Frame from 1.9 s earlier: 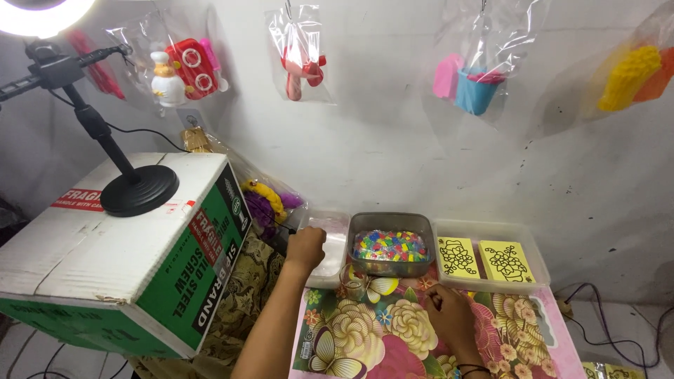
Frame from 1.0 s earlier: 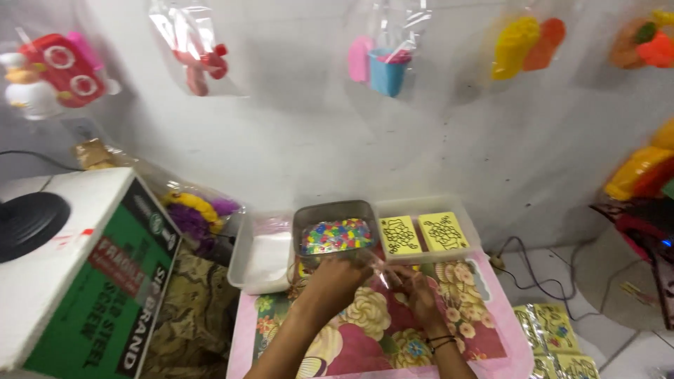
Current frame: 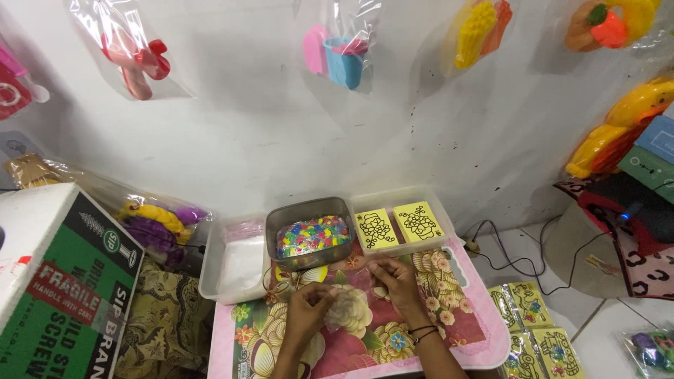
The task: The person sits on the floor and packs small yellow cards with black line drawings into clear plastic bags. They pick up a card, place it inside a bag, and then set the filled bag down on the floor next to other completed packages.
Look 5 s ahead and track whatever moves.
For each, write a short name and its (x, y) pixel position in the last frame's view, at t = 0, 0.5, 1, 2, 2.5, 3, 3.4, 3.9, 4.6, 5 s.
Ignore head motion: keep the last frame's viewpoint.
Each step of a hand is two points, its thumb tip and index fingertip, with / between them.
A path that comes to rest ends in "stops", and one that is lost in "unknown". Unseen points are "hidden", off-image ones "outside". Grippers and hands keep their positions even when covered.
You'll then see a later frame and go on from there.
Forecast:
clear plastic bag: (350, 297) (349, 297) (348, 292) (343, 294) (333, 283) stops
yellow card with black drawing: (417, 222) (417, 222) (417, 222) (417, 222) (417, 222) (413, 218) (415, 223) (412, 231) (397, 259) (402, 263)
left hand: (334, 295)/(336, 293) (332, 293)/(333, 293) (333, 291)/(333, 293) (332, 291)/(339, 295) (323, 292)/(329, 295) stops
right hand: (371, 269)/(368, 264) (373, 269)/(370, 272) (372, 267)/(368, 269) (380, 272)/(358, 277) (415, 223)/(417, 224) (422, 227)/(425, 218) (430, 218)/(430, 217) (441, 251)/(426, 230) (404, 277)/(429, 245) (419, 267)/(422, 251)

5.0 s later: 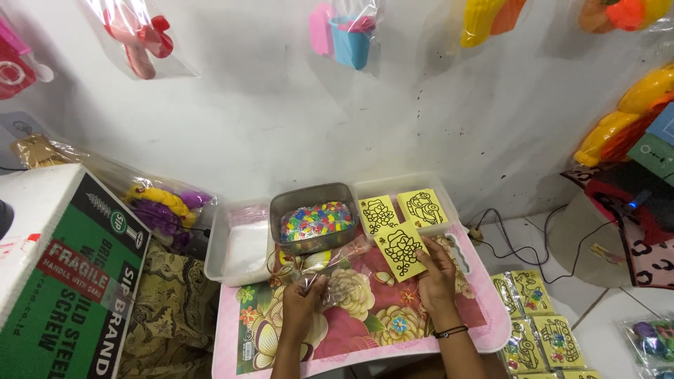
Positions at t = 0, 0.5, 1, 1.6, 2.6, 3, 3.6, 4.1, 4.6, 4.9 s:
clear plastic bag: (332, 270) (339, 277) (343, 285) (358, 287) (361, 287) (360, 283) (355, 285) (354, 288) (355, 286) (349, 276)
yellow card with black drawing: (402, 251) (396, 268) (393, 277) (385, 284) (361, 286) (353, 285) (343, 288) (341, 291) (344, 290) (340, 281)
left hand: (322, 280)/(327, 284) (327, 283)/(332, 283) (329, 284)/(333, 282) (343, 292)/(344, 288) (338, 289)/(340, 285) (335, 287)/(336, 285) (338, 288)/(337, 287) (340, 291)/(338, 291) (335, 292)/(337, 292) (330, 283)/(334, 283)
right hand: (419, 255)/(422, 239) (408, 264)/(405, 246) (402, 269)/(396, 252) (385, 280)/(390, 245) (389, 277)/(395, 241) (388, 279)/(390, 247) (386, 283)/(382, 250) (383, 290)/(374, 261) (385, 285)/(377, 258) (414, 252)/(419, 237)

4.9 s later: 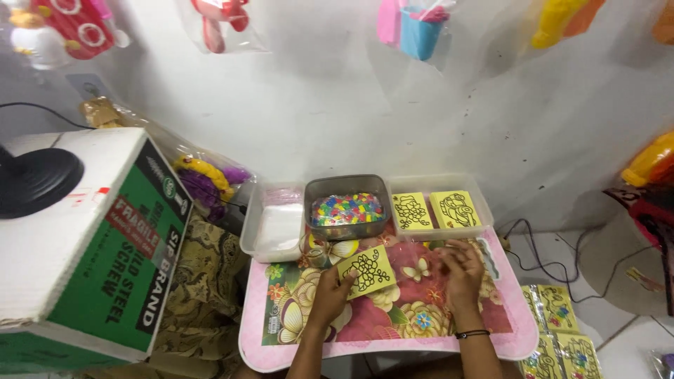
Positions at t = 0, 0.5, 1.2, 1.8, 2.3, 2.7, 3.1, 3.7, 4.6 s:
clear plastic bag: (375, 268) (369, 280) (363, 283) (370, 275) stops
thin wooden stick: hidden hidden hidden (338, 233) (431, 251) (428, 256) (429, 259) (440, 251) (425, 255)
right hand: (443, 254)/(450, 240) (331, 253)/(322, 245) (316, 259)/(311, 258) (348, 230)/(343, 229) (438, 254)/(437, 254) (427, 260)/(429, 263) (427, 265)/(425, 263) (430, 259)/(428, 255) (424, 263)/(419, 253)

